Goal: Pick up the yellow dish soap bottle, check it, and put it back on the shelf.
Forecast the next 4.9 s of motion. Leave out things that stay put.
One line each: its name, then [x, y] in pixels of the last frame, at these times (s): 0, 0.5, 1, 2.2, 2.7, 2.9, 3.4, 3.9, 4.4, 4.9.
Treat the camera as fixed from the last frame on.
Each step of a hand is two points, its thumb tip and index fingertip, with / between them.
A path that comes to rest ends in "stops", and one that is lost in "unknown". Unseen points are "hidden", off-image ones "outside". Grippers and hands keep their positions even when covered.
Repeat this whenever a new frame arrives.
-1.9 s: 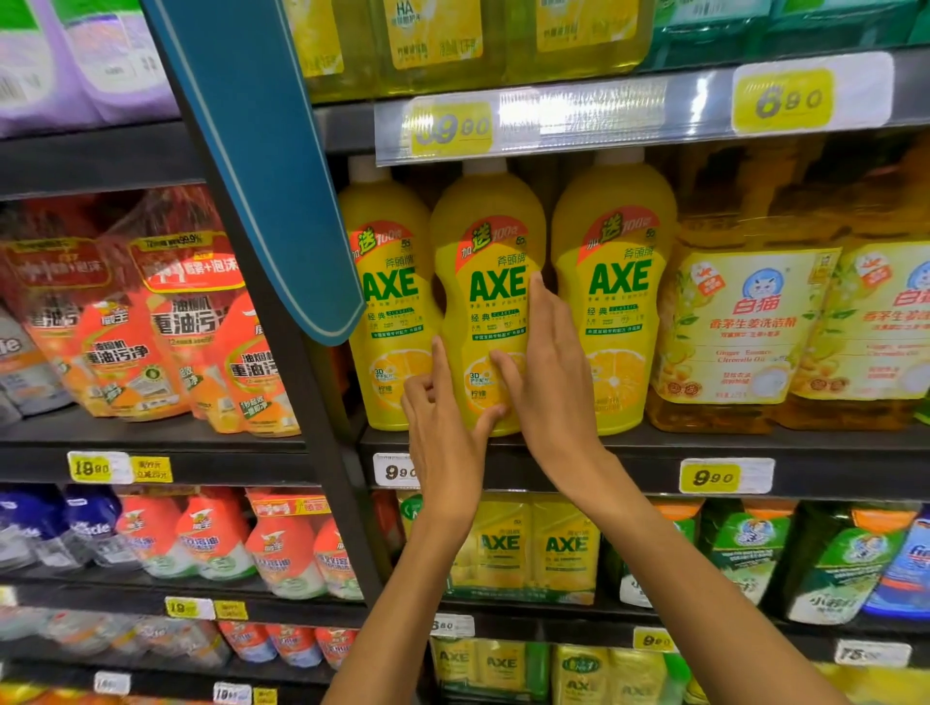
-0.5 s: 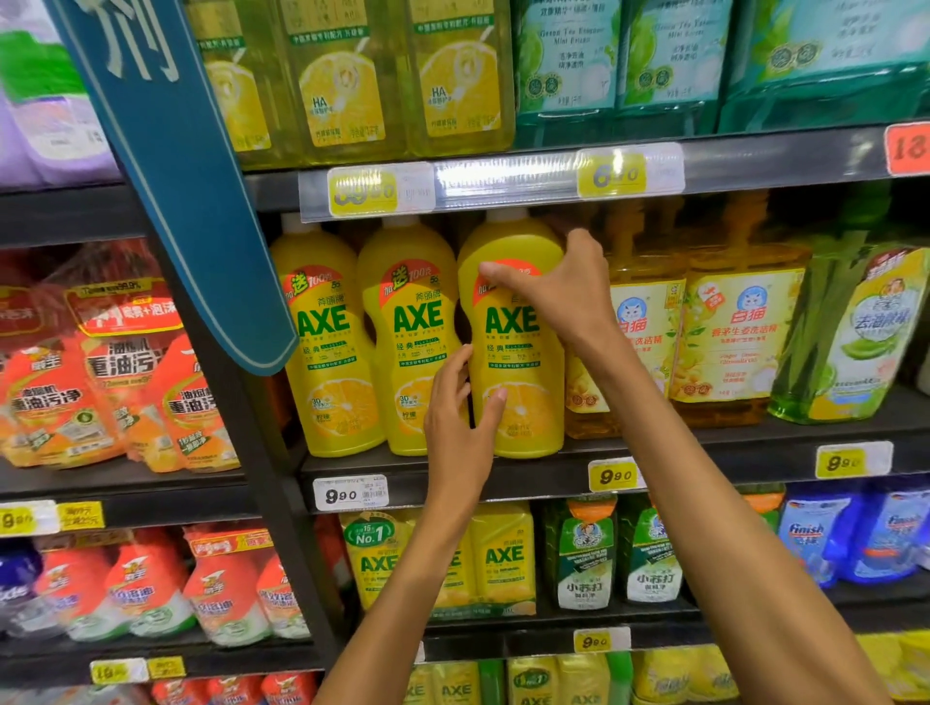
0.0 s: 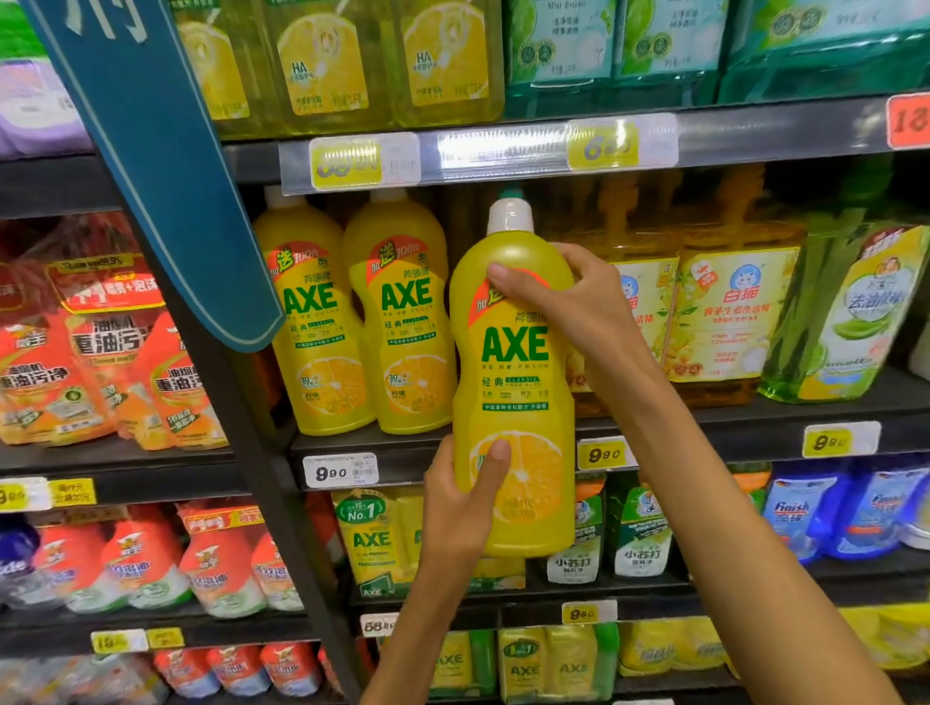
yellow AXE dish soap bottle: [513, 381] [553, 427] [561, 452] [587, 465] [645, 499] [691, 525] [600, 452] [602, 388] [607, 392] [612, 414]
left hand: [501, 444]/[500, 423] [525, 473]/[551, 469] [525, 479]/[570, 500] [532, 476]/[583, 471] unknown
right hand: [492, 270]/[518, 251] [549, 341]/[534, 319] [569, 342]/[539, 323] [620, 312]/[554, 323] unknown

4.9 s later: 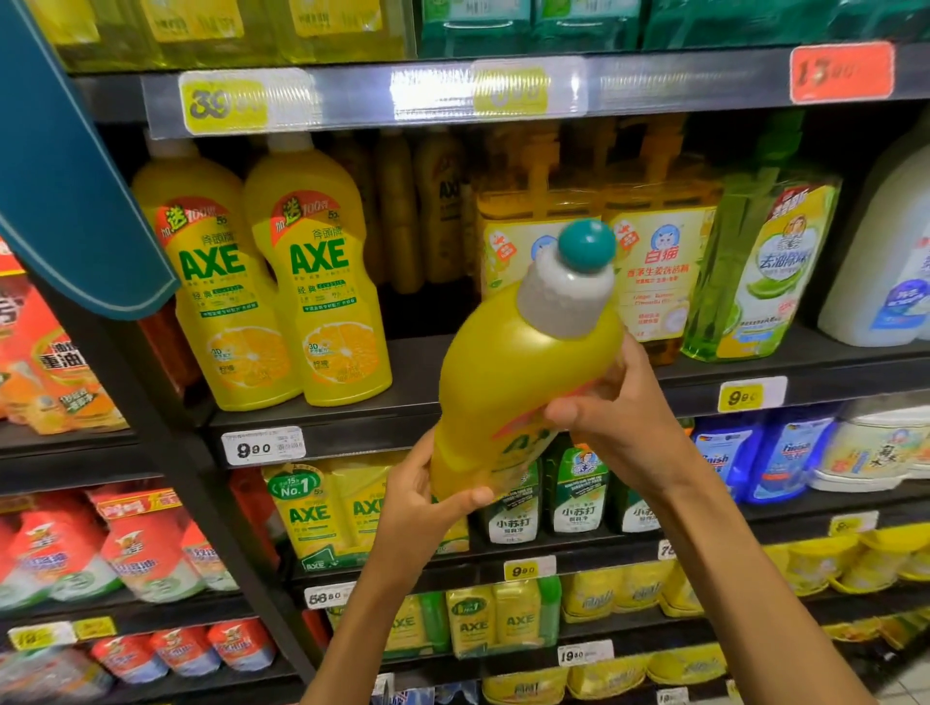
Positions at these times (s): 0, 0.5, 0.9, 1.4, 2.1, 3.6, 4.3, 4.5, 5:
yellow AXE dish soap bottle: [520, 375] [514, 418] [515, 415] [511, 396] [566, 400] [531, 403] [515, 406] [518, 390] [507, 408]
left hand: [502, 487]/[476, 423] [495, 473]/[502, 457] [496, 461]/[512, 438] [469, 423]/[516, 421] [501, 440]/[527, 433] [513, 517]/[477, 418] [514, 502]/[481, 425] [501, 493]/[481, 430] [465, 450]/[522, 444]
right hand: [538, 386]/[532, 304] [528, 322]/[496, 300] [523, 307]/[496, 304] [524, 288]/[511, 272] [647, 269]/[513, 250] [552, 424]/[514, 331] [532, 293]/[549, 242] [537, 293]/[567, 234] [499, 293]/[488, 274]

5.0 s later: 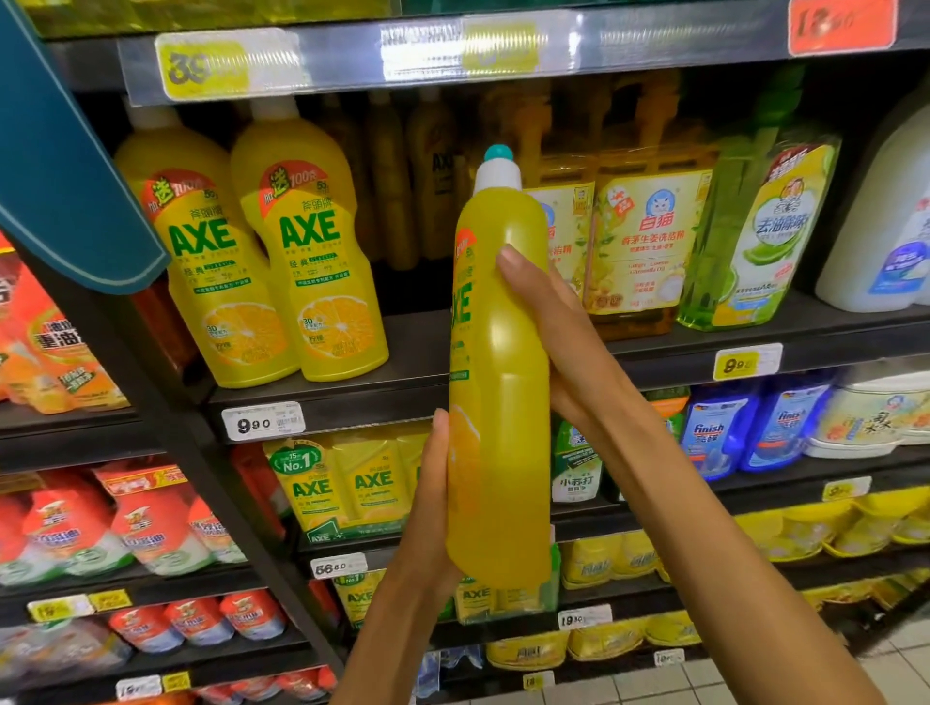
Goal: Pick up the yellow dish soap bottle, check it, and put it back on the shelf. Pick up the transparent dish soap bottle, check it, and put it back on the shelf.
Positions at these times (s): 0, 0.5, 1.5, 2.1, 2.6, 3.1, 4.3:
yellow AXE dish soap bottle: [500, 375] [517, 361] [412, 260] [407, 235] [407, 226] stops
transparent amber dish soap pump bottle: [552, 218] [552, 218] [552, 218] [552, 218] [552, 218] [552, 218] [533, 226]
left hand: [458, 416]/[517, 412] [480, 429]/[516, 415] [413, 337]/[391, 323] [418, 323]/[367, 303] [433, 324]/[361, 283] [445, 339]/[364, 284] [537, 305]/[479, 241]
right hand: [489, 258]/[480, 243] [531, 233]/[489, 252] [430, 184]/[426, 205] [431, 174]/[437, 203] [422, 194]/[435, 201] [417, 243]/[459, 178] [527, 168]/[585, 194]

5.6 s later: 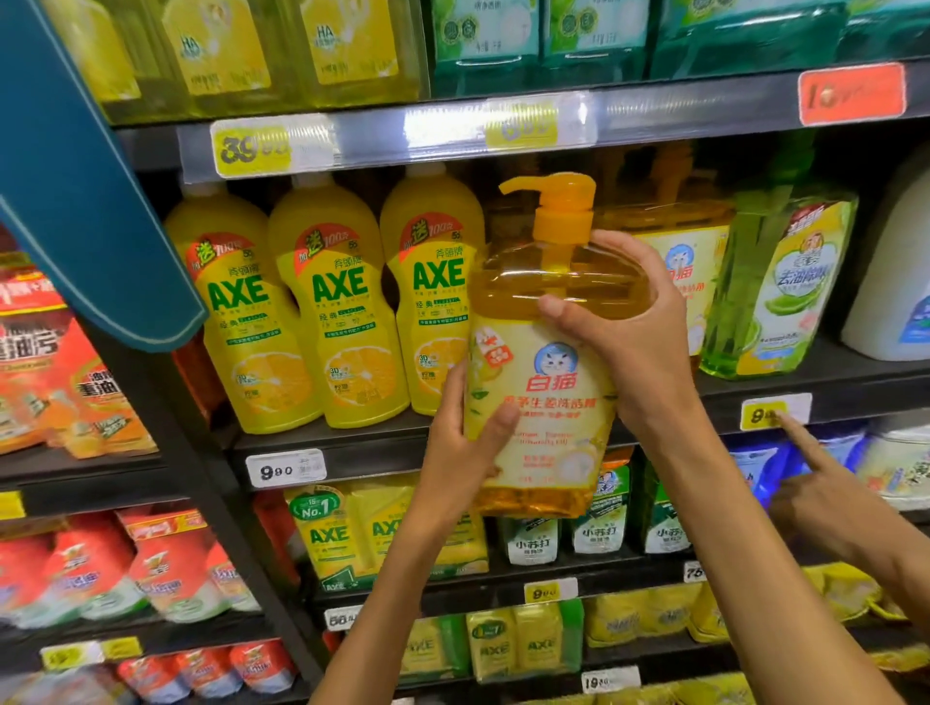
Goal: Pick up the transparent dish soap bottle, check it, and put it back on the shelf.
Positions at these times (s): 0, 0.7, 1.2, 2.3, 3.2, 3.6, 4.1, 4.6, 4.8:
transparent amber dish soap pump bottle: [549, 371] [530, 445] [547, 452] [523, 434] [448, 439] [424, 451] [471, 419] [492, 407] [490, 398]
left hand: [531, 403]/[497, 346] [460, 431]/[495, 425] [481, 439]/[522, 433] [485, 455]/[494, 427] [366, 448]/[437, 418] unknown
right hand: [542, 301]/[586, 234] [571, 311]/[539, 317] [570, 308]/[559, 340] [556, 295]/[528, 285] [466, 351]/[471, 274] [420, 368]/[416, 290] [490, 323]/[459, 323] [577, 323]/[490, 308] [580, 286]/[490, 275]

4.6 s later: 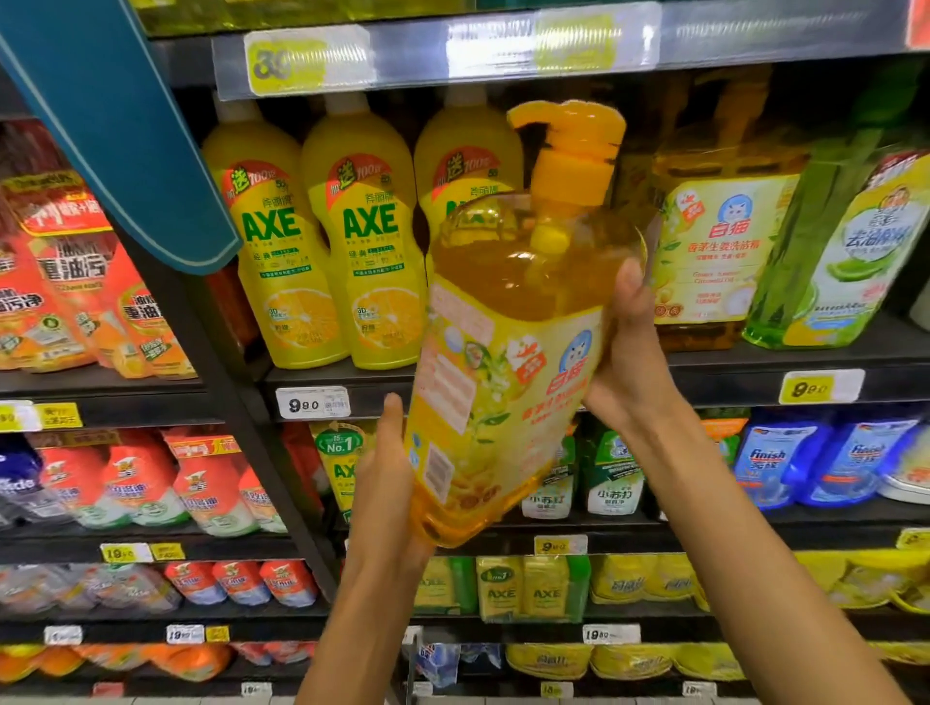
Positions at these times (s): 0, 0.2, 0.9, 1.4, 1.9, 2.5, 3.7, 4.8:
transparent amber dish soap pump bottle: [516, 349] [515, 340] [516, 342] [530, 347] [488, 359] [511, 392] [531, 433] [587, 362]
left hand: [402, 386]/[454, 392] [404, 392]/[461, 403] [413, 384]/[471, 376] [520, 463]/[466, 388] [499, 446]/[465, 391] [436, 382]/[493, 381] [441, 410]/[503, 416] [545, 386]/[543, 357]
right hand: [613, 256]/[522, 243] [621, 222]/[524, 211] [564, 296]/[534, 253] [552, 378]/[543, 270] [515, 332]/[515, 253] [570, 265]/[515, 294] [533, 282]/[518, 291] [631, 250]/[642, 260]

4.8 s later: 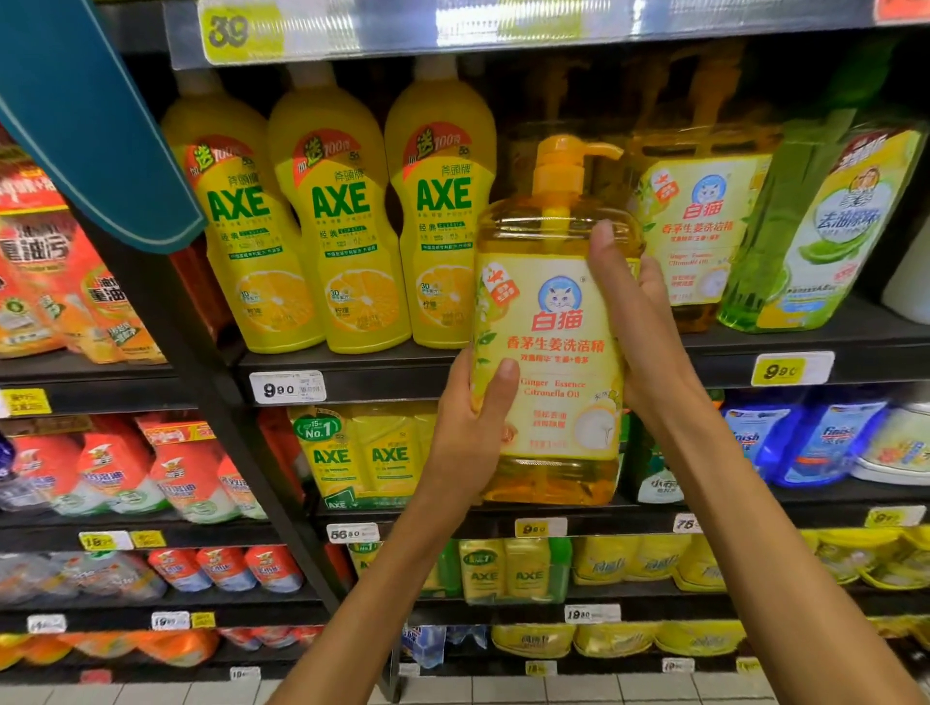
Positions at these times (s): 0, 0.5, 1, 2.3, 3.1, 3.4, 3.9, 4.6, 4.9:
transparent amber dish soap pump bottle: [555, 342] [560, 251] [566, 236] [570, 226] [559, 222] stops
transparent amber dish soap pump bottle: [697, 215] [697, 215] [697, 215] [697, 215] [697, 215] [697, 215] [716, 215] [821, 320] [813, 363]
left hand: [512, 366]/[513, 338] [519, 272]/[512, 259] [531, 271]/[504, 250] [550, 314]/[503, 268] [538, 319]/[533, 281] [668, 308]/[628, 247] [682, 252]/[617, 243] [791, 349]/[739, 332] [807, 379]/[750, 373]
right hand: [596, 228]/[612, 239] [598, 145]/[623, 164] [603, 159]/[619, 169] [585, 288]/[630, 227] [676, 252]/[722, 220] [734, 147]/[783, 157] [751, 165]/[799, 122] [873, 204]/[803, 215] [852, 248]/[788, 245]

